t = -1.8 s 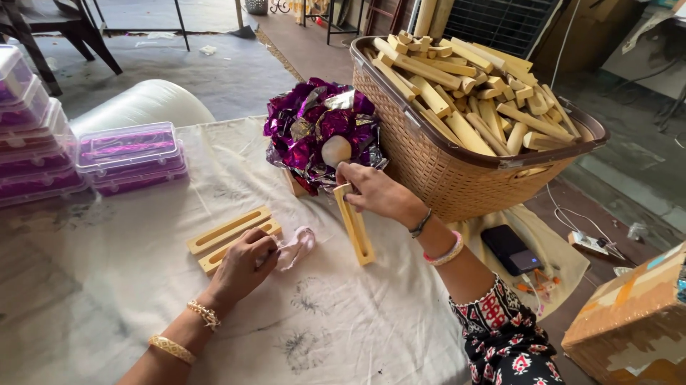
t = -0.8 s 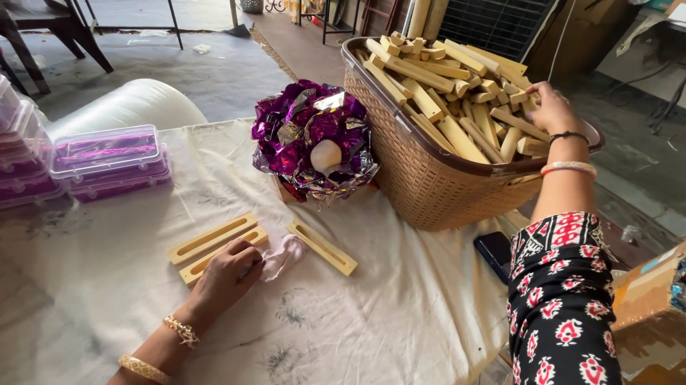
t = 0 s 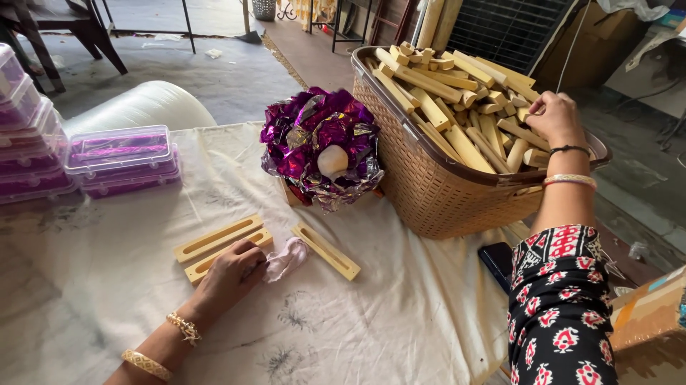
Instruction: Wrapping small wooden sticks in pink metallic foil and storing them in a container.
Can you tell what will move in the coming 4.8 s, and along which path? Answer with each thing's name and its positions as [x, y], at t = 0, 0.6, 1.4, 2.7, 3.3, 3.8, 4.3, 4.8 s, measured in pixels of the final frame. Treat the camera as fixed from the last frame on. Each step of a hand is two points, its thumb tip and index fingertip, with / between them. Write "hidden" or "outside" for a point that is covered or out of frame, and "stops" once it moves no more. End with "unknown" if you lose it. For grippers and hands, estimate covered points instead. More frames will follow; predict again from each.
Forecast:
grooved wooden stick: [525, 112] [547, 90] [271, 223] [253, 235] [251, 246] [257, 248] [272, 247] [224, 231]
small pale pink cloth: [285, 259] [285, 259] [280, 261] [234, 237] [248, 215] [267, 211] [302, 253] hidden
left hand: [266, 267]/[260, 264] [265, 266]/[261, 263] [254, 252]/[261, 238] [216, 228]/[251, 227] [224, 232]/[259, 233] [240, 234]/[264, 234] [280, 259]/[265, 255] [231, 235]/[214, 238]
right hand: [531, 118]/[533, 111] [569, 83]/[570, 84] [282, 180]/[291, 177] [245, 263]/[232, 254] [255, 246]/[252, 239] [272, 226]/[263, 218] [275, 225]/[292, 225] [279, 235]/[287, 218]

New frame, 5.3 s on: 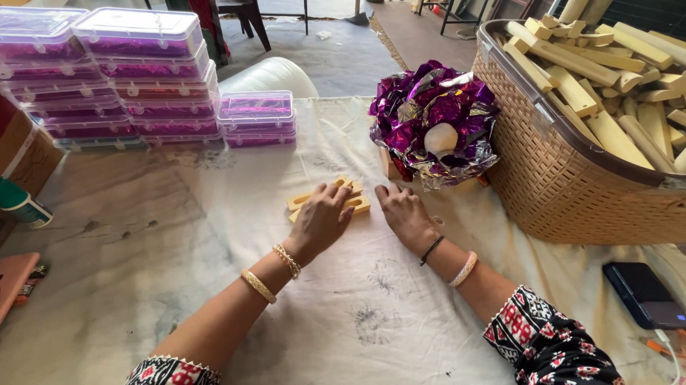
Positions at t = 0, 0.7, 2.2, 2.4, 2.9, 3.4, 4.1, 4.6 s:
grooved wooden stick: hidden hidden [387, 227] [391, 232] [386, 187] [364, 223] [374, 227] [388, 186]
grooved wooden stick: [334, 192] hidden [333, 194] [335, 198] [365, 232] [357, 237] [370, 236] [386, 193]
grooved wooden stick with dark mark: [303, 200] [303, 200] [303, 200] [303, 200] [303, 200] [331, 189] [345, 201] [335, 206]
grooved wooden stick: [356, 205] [356, 205] [356, 205] [356, 205] [356, 205] [334, 211] [349, 211] [337, 214]
small pale pink cloth: hidden [365, 214] hidden hidden [459, 209] stops
left hand: [353, 208]/[348, 192] [353, 196]/[356, 192] [339, 211]/[318, 190] [331, 213]/[319, 199] [355, 229]/[347, 215] [314, 202]/[306, 194] [328, 231]/[321, 209] [311, 227]/[313, 204]
right hand: [390, 198]/[389, 192] [357, 213]/[360, 189] [397, 223]/[399, 205] [396, 231]/[395, 219] [392, 202]/[392, 190] [381, 243]/[370, 215] [390, 239]/[384, 218] [394, 209]/[405, 193]

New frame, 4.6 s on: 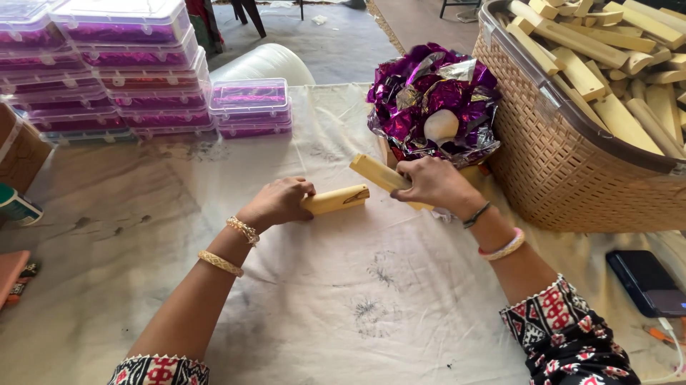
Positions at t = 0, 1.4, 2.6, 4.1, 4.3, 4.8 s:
grooved wooden stick: [388, 178] [348, 169] [355, 164] stops
grooved wooden stick: [386, 185] [345, 175] [364, 186] stops
grooved wooden stick with dark mark: [334, 199] [291, 176] [283, 185] stops
grooved wooden stick: [336, 206] [294, 183] [285, 191] stops
left hand: [309, 219]/[311, 196] [278, 201]/[270, 181] [412, 128]/[413, 125] [440, 52]/[443, 46] [439, 42]/[439, 41] [412, 89]/[419, 84]
right hand: [393, 200]/[405, 184] [343, 185]/[366, 170] [418, 139]/[437, 115] [422, 138]/[451, 97] [420, 139]/[438, 109] [422, 138]/[446, 101]

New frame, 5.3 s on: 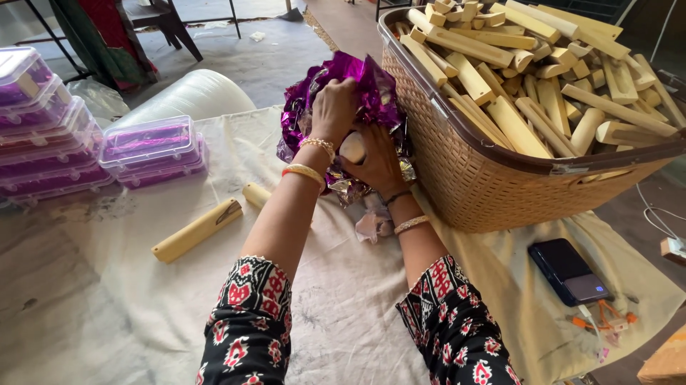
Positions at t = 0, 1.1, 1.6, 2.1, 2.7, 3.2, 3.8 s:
pink and silver foil sheet: [364, 88] [283, 211] [248, 266] [262, 262] [263, 255] [254, 252] [253, 252]
left hand: [353, 89]/[352, 86] [263, 169]/[264, 169] [227, 231]/[235, 228] [269, 273]/[261, 260] [240, 253]/[235, 242] [277, 298]/[279, 247] [279, 298]/[277, 256]
right hand: [338, 159]/[353, 125] [345, 122]/[363, 110] [246, 259]/[218, 214] [252, 232]/[240, 202] [270, 229]/[252, 202] [278, 212]/[267, 189] [252, 243]/[234, 233]

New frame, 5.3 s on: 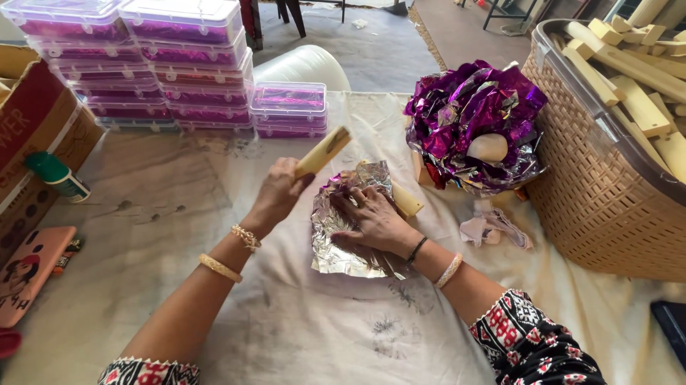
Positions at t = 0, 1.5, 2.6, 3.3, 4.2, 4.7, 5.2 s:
grooved wooden stick with dark mark: [318, 155] [361, 211] [351, 218] [355, 221] [355, 224] hidden hidden
grooved wooden stick: [322, 160] [361, 218] [351, 227] [355, 229] hidden hidden hidden
pink and silver foil sheet: [356, 222] [355, 228] [355, 228] [354, 218] [353, 239] stops
left hand: [315, 180]/[303, 175] [341, 226]/[339, 208] [326, 230]/[329, 206] [335, 205]/[325, 191] [325, 216]/[330, 209] [321, 231]/[327, 228] [318, 227]/[327, 227]
right hand: [334, 236]/[338, 196] [397, 157]/[377, 163] [381, 230]/[376, 210] [382, 182]/[381, 156] [390, 220]/[369, 205] [381, 228]/[379, 230] [375, 228]/[372, 206]

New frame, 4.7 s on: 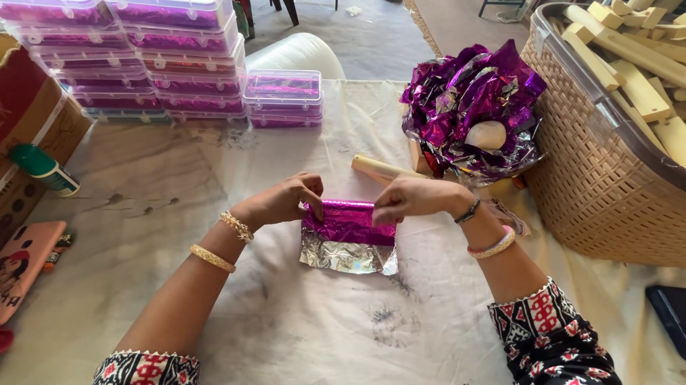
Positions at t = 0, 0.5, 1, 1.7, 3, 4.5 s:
pink and silver foil sheet: [348, 234] [348, 230] [350, 225] [351, 226] [355, 216] [350, 221]
left hand: [315, 224]/[322, 221] [313, 220]/[322, 220] [337, 216]/[337, 202] [334, 208]/[340, 194] [318, 213]/[332, 195] [316, 212]/[320, 193]
right hand: [376, 220]/[374, 221] [369, 220]/[367, 198] [368, 217]/[364, 196] [372, 209]/[368, 190] [382, 211]/[376, 195] [382, 216]/[375, 192]

